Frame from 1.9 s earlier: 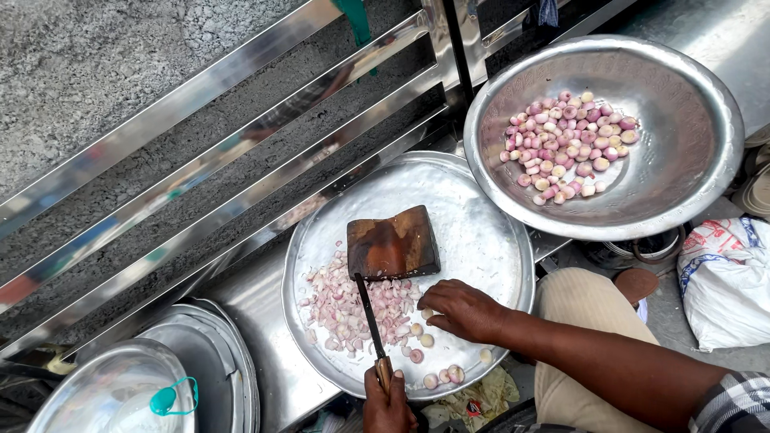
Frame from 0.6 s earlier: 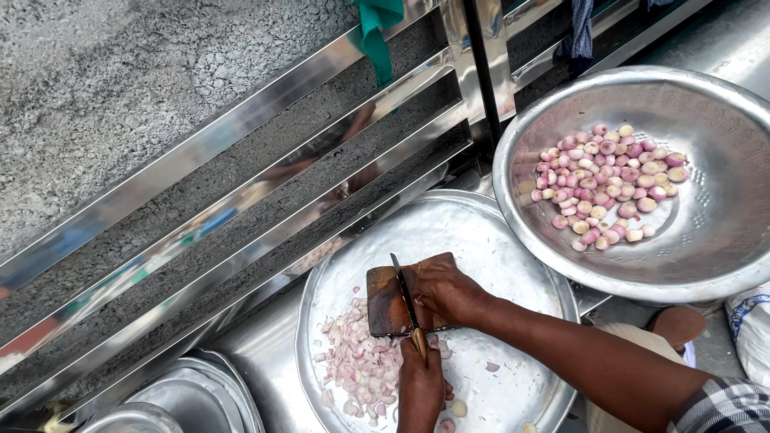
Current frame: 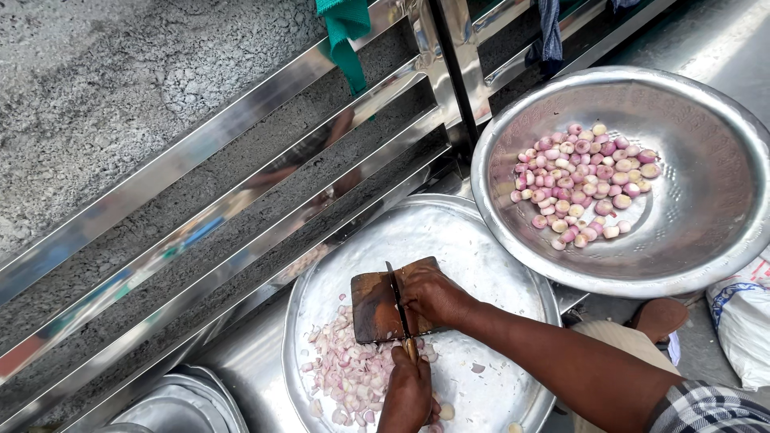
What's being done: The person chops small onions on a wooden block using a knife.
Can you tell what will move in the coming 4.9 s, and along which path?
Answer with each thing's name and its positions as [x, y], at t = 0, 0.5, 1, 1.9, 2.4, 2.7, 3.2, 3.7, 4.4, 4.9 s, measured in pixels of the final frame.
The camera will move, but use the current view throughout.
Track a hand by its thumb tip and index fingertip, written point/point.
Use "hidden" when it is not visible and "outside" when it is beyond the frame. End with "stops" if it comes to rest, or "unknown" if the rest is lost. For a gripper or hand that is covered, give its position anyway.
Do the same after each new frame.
knife with wooden handle: [402, 315] [407, 317] [407, 316] [409, 312] [396, 325] [409, 336] [407, 382] [405, 394] [415, 349] [411, 316]
small pale peeled onion: [446, 411] [446, 411] [446, 411] [446, 411] [446, 411] [446, 411] [446, 411] [467, 408] [428, 302] [416, 301]
left hand: [423, 355]/[411, 353] [430, 355]/[422, 353] [432, 354]/[426, 352] [434, 351]/[428, 350] [429, 362]/[420, 362] [432, 375]/[418, 369] [436, 425]/[422, 424] outside [439, 393]/[429, 383] [431, 353]/[427, 353]
right hand: [406, 304]/[402, 303] [409, 303]/[405, 301] [408, 301]/[406, 301] [416, 302]/[412, 300] [419, 293]/[410, 289] [426, 292]/[415, 268] [447, 308]/[440, 285] [475, 419]/[462, 401] [425, 302]/[422, 290] [417, 303]/[415, 299]

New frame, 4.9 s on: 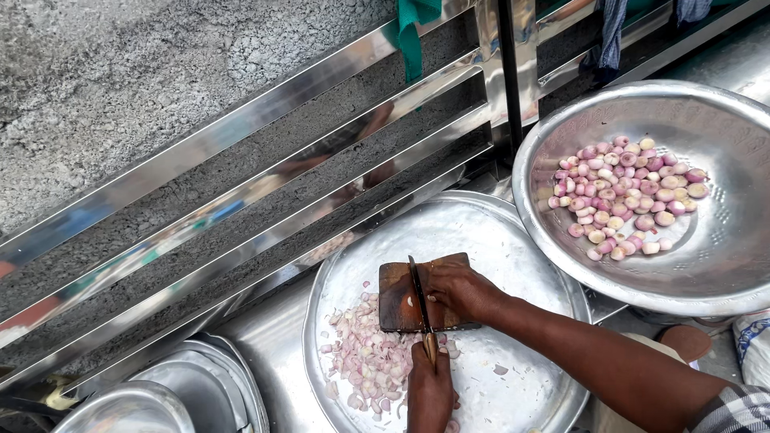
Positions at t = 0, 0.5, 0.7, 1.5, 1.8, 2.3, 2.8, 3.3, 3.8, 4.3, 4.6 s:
knife with wooden handle: [423, 312] [425, 310] [422, 310] [421, 310] [421, 309] [417, 312] [423, 310] [421, 315] [410, 332] [370, 361] [399, 368]
left hand: [441, 350]/[435, 350] [443, 354]/[431, 350] [443, 357]/[428, 351] [442, 353]/[434, 353] [444, 351]/[437, 351] [438, 353]/[434, 350] [445, 349]/[435, 350] [446, 356]/[438, 356] [438, 366]/[427, 365] [403, 398]/[388, 394] [428, 414]/[415, 413]
right hand: [430, 299]/[429, 295] [428, 298]/[424, 295] [426, 298]/[423, 295] [426, 296]/[423, 294] [425, 296]/[422, 294] [432, 298]/[421, 296] [426, 296]/[421, 297] [426, 300]/[422, 300] [428, 296]/[420, 284] [432, 285]/[423, 266] [457, 302]/[445, 285]

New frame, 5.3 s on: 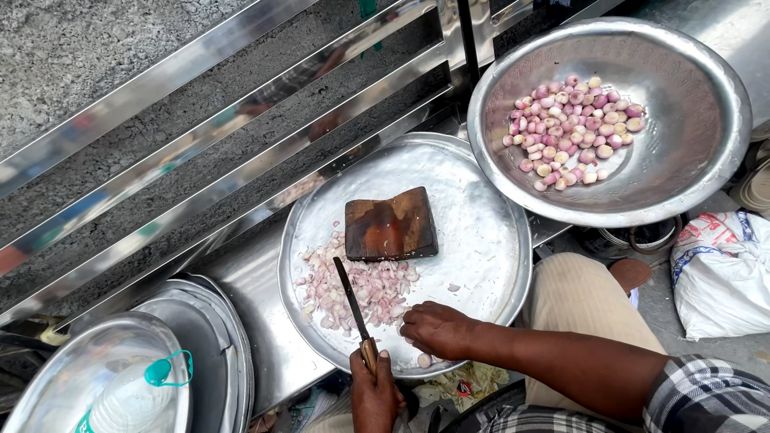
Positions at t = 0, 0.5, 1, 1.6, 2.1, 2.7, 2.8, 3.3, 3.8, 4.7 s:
knife with wooden handle: [357, 315] [386, 283] [387, 247] [386, 251] [388, 252] [391, 255] [380, 255] [387, 251] [390, 258] [370, 303]
small pink peeled onion: [409, 334] [396, 247] [390, 239] [389, 238] [383, 235] [384, 240] [386, 239] [384, 237] [385, 239] hidden
left hand: [384, 353]/[376, 348] [402, 321]/[396, 317] [401, 279]/[392, 282] [403, 287]/[395, 288] [406, 291]/[399, 290] [409, 290]/[406, 292] [401, 290]/[396, 292] [404, 285]/[396, 287] [409, 292]/[404, 294] [394, 343]/[385, 349]
right hand: [417, 345]/[410, 335] [399, 253]/[397, 246] [393, 243]/[390, 239] [389, 240]/[387, 237] [391, 239]/[387, 238] [392, 243]/[388, 240] [394, 242]/[387, 241] [391, 241]/[389, 240] [391, 241]/[388, 241] [432, 295]/[425, 288]

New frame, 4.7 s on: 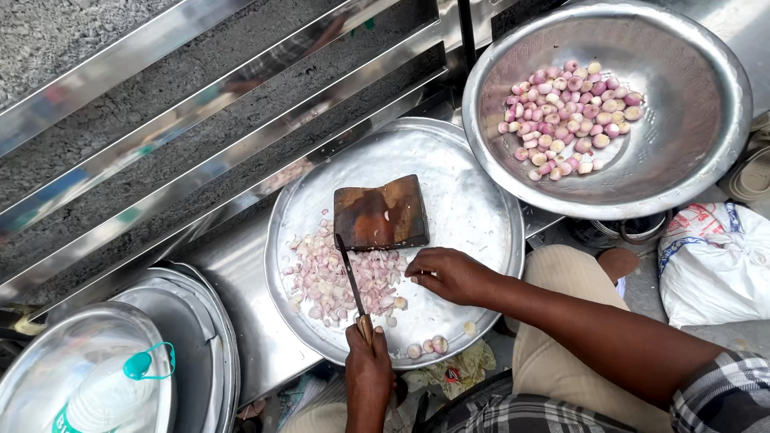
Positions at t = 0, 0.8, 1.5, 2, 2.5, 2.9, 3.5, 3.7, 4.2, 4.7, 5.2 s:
knife with wooden handle: [355, 290] [383, 271] [374, 234] [367, 239] [371, 236] [369, 237] [363, 238] [367, 241] [360, 240] [370, 232] [370, 237]
small pinkish peeled onion: [439, 344] [396, 238] [378, 218] [369, 220] [369, 222] [365, 219] [368, 227] [362, 224] [368, 232] [368, 217] [366, 222]
left hand: [380, 330]/[370, 336] [400, 312]/[389, 305] [392, 270]/[386, 270] [379, 279]/[363, 275] [387, 278]/[376, 277] [389, 280]/[376, 277] [386, 280]/[379, 275] [385, 281]/[380, 277] [378, 281]/[368, 281] [388, 272]/[378, 271] [388, 273]/[380, 273]
right hand: [418, 281]/[411, 275] [397, 245]/[400, 239] [379, 224]/[378, 217] [373, 225]/[370, 223] [377, 225]/[373, 223] [372, 224]/[369, 225] [370, 229]/[366, 227] [370, 229]/[366, 227] [382, 227]/[368, 229] [376, 225]/[371, 225] [372, 227]/[369, 226]

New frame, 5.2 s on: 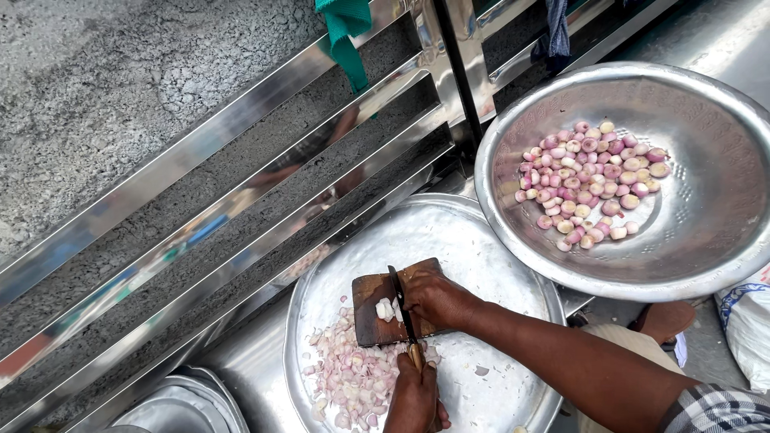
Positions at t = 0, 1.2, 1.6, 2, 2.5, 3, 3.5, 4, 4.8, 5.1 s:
knife with wooden handle: [407, 319] [400, 378] [400, 398] [395, 405] [408, 330] [414, 317] [416, 321] [414, 320] [414, 321] [402, 321]
small yellowish peeled onion: [441, 403] [441, 403] [453, 393] [434, 329] [416, 308] [415, 309] [414, 310] [413, 309] [411, 310] hidden
left hand: [430, 361]/[421, 358] [432, 424]/[416, 417] outside [425, 422]/[416, 417] [431, 371]/[425, 369] [435, 363]/[423, 358] [436, 364]/[425, 360] [437, 366]/[430, 363] [437, 365]/[428, 363] [431, 363]/[422, 364]
right hand: [409, 309]/[405, 309] [433, 311]/[419, 298] [458, 407]/[448, 385] [441, 343]/[433, 326] [417, 310]/[416, 305] [419, 313]/[415, 310] [417, 312]/[413, 309] [415, 311]/[411, 309] [416, 313]/[413, 311] [413, 295]/[408, 292]

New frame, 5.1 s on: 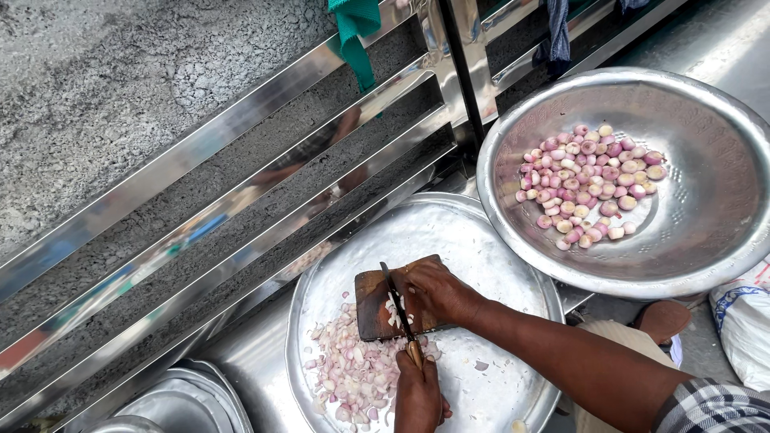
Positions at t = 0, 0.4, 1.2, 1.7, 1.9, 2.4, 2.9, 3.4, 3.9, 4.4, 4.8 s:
knife with wooden handle: [402, 315] [368, 353] [400, 385] [402, 375] [409, 371] [413, 315] [400, 304] [414, 301] [411, 302] [411, 306] [404, 313]
small cream peeled onion: [519, 426] [519, 426] [527, 416] [452, 332] [425, 305] [421, 301] [417, 296] [419, 299] [411, 294] [409, 297] [416, 296]
left hand: [431, 356]/[422, 357] [401, 389]/[390, 391] [432, 432]/outside [432, 425]/[422, 418] [435, 421]/[420, 407] [436, 350]/[430, 353] [422, 340]/[413, 341] [433, 340]/[418, 340] [434, 348]/[420, 347] [436, 351]/[428, 353] [431, 355]/[424, 357]
right hand: [413, 289]/[407, 286] [419, 282]/[403, 268] [527, 420]/[528, 405] [461, 346]/[451, 336] [432, 313]/[421, 305] [422, 304]/[420, 299] [420, 299]/[420, 295] [422, 299]/[419, 295] stops

